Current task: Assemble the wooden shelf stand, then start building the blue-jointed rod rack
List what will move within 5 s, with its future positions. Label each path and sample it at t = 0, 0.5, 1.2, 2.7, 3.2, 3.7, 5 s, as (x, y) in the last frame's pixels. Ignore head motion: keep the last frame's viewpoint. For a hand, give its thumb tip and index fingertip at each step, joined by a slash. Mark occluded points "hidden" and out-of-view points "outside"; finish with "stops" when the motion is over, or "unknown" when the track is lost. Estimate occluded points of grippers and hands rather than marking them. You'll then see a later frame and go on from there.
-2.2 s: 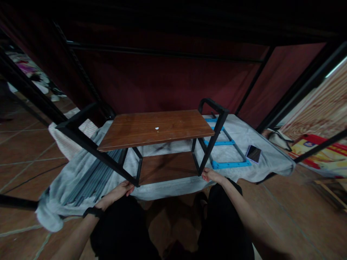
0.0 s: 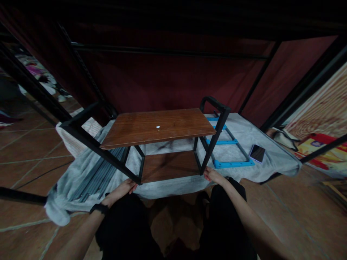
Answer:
left hand: (138, 182)/(134, 189) (138, 183)/(133, 189) (139, 184)/(135, 189) (136, 184)/(136, 188) (133, 190)/(136, 188) stops

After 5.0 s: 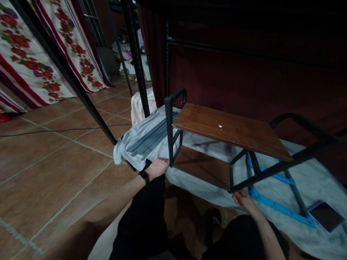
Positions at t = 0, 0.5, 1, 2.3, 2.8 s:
left hand: (166, 166)/(168, 166) (169, 163)/(167, 167) (170, 165)/(168, 166) (174, 166)/(169, 166) (175, 165)/(169, 166)

